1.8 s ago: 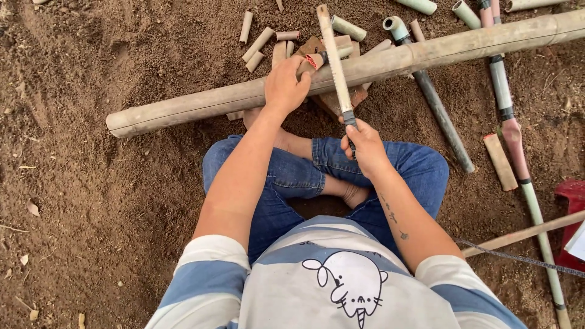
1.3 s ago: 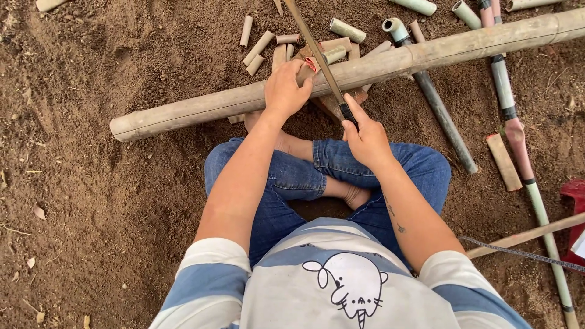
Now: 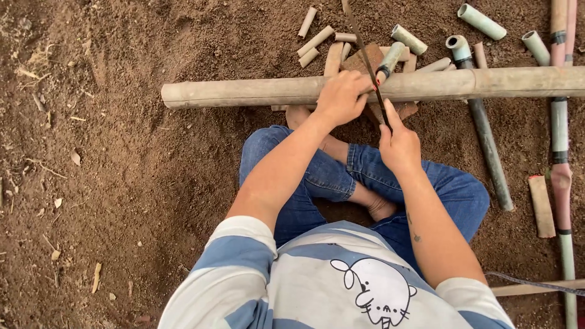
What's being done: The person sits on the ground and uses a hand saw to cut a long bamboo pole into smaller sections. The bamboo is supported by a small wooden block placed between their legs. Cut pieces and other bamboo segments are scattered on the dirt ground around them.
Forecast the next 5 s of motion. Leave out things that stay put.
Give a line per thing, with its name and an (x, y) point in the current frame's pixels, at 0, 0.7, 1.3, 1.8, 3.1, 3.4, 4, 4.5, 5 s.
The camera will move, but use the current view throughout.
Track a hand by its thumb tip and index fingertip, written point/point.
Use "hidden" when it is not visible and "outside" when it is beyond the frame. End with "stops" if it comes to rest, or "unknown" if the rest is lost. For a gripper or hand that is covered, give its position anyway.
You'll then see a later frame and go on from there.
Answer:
hand saw with black handle: (371, 73) (378, 73) (379, 84) (375, 94) (370, 83) (378, 104) (379, 96) (379, 89) (375, 75)
short pale green pipe with black band and red end: (390, 60) (407, 68) (411, 70) (389, 63) (385, 60) (381, 55) (387, 53) (388, 60) (384, 61)
left hand: (367, 96)/(367, 92) (365, 90)/(364, 90) (364, 85)/(366, 88) (360, 85)/(362, 83) (355, 85)/(357, 85) (352, 84)/(358, 80) (355, 87)/(361, 82) (358, 90)/(363, 85) (357, 92)/(365, 84)
right hand: (388, 125)/(390, 99) (383, 134)/(390, 106) (383, 149)/(389, 121) (383, 156)/(386, 131) (383, 139)/(383, 113) (386, 173)/(392, 144) (391, 158)/(392, 131) (387, 150)/(390, 123) (384, 132)/(387, 107)

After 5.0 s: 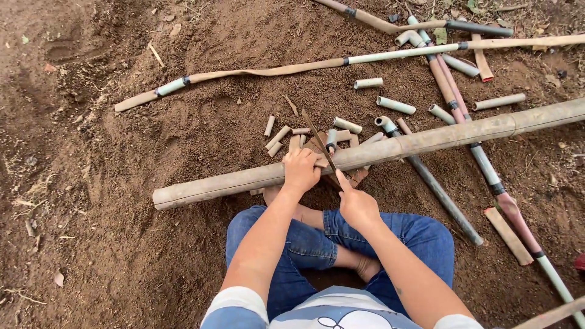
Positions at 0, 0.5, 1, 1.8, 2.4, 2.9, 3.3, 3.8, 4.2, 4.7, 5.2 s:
hand saw with black handle: (324, 151) (328, 153) (334, 159) (322, 151) (312, 153) (322, 153) (331, 153) (338, 179) (326, 182) (334, 151) (320, 147)
short flat tan hose piece with red lining: (319, 161) (321, 160) (327, 165) (318, 160) (306, 159) (312, 154) (308, 152) (290, 150) (271, 146) (292, 143) (309, 151)
short pale green pipe with black band and red end: (331, 140) (339, 141) (341, 145) (334, 139) (316, 135) (343, 137) stops
left hand: (316, 166)/(320, 159) (318, 166)/(320, 159) (333, 173)/(320, 164) (328, 169)/(315, 158) (316, 162)/(302, 153) (322, 162)/(310, 150) (321, 162)/(307, 148) (298, 157)/(284, 146) (285, 148)/(286, 154) (292, 153)/(285, 149) (308, 154)/(298, 151)
right hand: (345, 192)/(342, 172) (346, 189)/(341, 169) (357, 196)/(352, 176) (344, 190)/(338, 166) (330, 188)/(324, 163) (331, 180)/(326, 154) (354, 206)/(351, 182) (349, 210)/(350, 186) (346, 209)/(342, 193) (353, 201)/(352, 186) (340, 198)/(339, 171)

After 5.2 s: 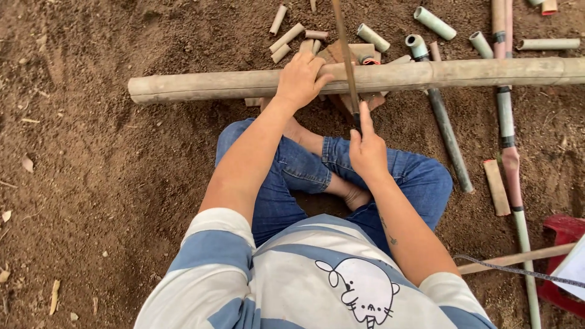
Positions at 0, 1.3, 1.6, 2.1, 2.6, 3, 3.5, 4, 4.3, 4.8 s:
hand saw with black handle: (349, 69) (335, 73) (339, 82) (348, 87) (348, 92) (352, 88) (346, 79) (349, 89) (348, 94) (349, 96)
short flat tan hose piece with red lining: (333, 70) (339, 69) (342, 69) (351, 68) (351, 74) (357, 80) (354, 82) (354, 84) (352, 83) (354, 78)
left hand: (331, 75)/(320, 68) (324, 74)/(324, 73) (330, 77)/(324, 74) (334, 75)/(331, 78) (340, 84)/(334, 81) (348, 89)/(341, 86) (344, 86)/(336, 86) (338, 90)/(336, 86) (335, 88)/(334, 86) (332, 85)/(333, 80)
right hand: (356, 135)/(364, 103) (348, 137)/(352, 102) (354, 148)/(355, 117) (361, 145)/(360, 112) (360, 144)/(361, 114) (363, 137)/(363, 108) (362, 135)/(361, 105) (357, 146)/(360, 111) (355, 149)/(359, 116) (353, 155)/(360, 121)

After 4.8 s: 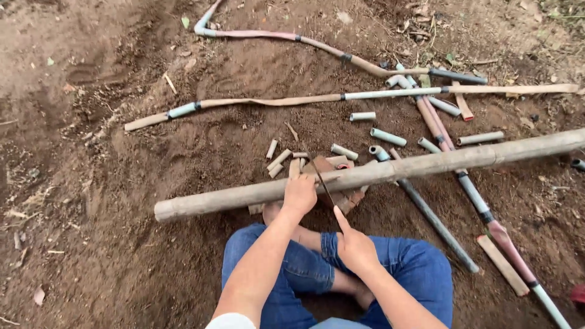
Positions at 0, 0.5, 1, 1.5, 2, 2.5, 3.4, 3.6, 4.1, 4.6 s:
right hand: (340, 237)/(339, 207) (339, 235)/(338, 210) (340, 239)/(342, 210) (340, 240)/(343, 210) (341, 238)/(342, 208) (345, 234)/(345, 204) (343, 240)/(343, 210) (337, 225)/(336, 197) (340, 230)/(341, 201) (337, 233)/(337, 204)

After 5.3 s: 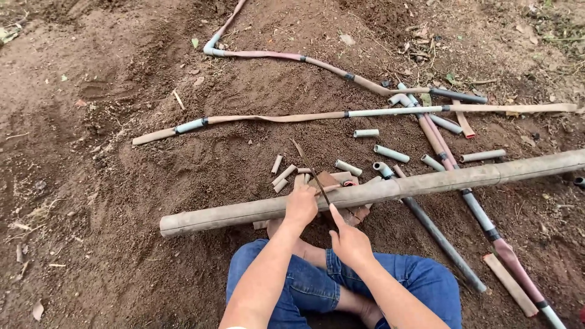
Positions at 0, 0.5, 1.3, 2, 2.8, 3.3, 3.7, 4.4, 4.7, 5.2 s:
hand saw with black handle: (323, 191) (325, 193) (332, 208) (331, 207) (329, 199) (328, 197) (327, 194) (327, 192) (330, 198) (322, 191)
left hand: (318, 196)/(314, 195) (313, 195)/(314, 195) (314, 197)/(315, 196) (314, 198)/(315, 197) (317, 200)/(316, 198) (318, 200)/(316, 199) (318, 198)/(315, 199) (318, 195)/(315, 194) (316, 193)/(314, 194) (309, 187)/(308, 187)
right hand: (335, 230)/(335, 205) (336, 236)/(337, 206) (340, 258)/(344, 226) (337, 260)/(345, 225) (334, 244)/(340, 214) (331, 240)/(338, 210) (330, 240)/(337, 210) (329, 235)/(336, 206) (333, 246)/(342, 215) (330, 244)/(338, 216)

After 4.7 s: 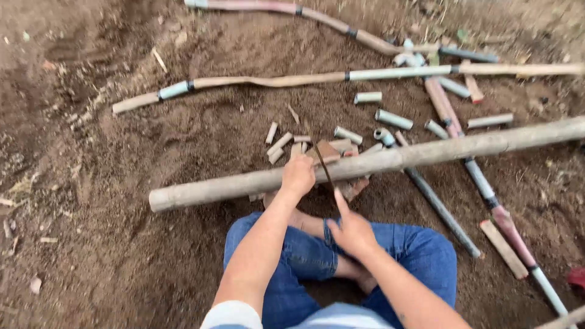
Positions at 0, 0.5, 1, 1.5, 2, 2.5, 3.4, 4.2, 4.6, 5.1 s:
right hand: (330, 222)/(340, 191) (327, 220)/(335, 192) (327, 228)/(336, 200) (329, 236)/(339, 207) (330, 234)/(339, 205) (327, 228)/(336, 197) (319, 211)/(330, 181) (330, 237)/(341, 207) (323, 217)/(333, 187) (321, 221)/(332, 185)

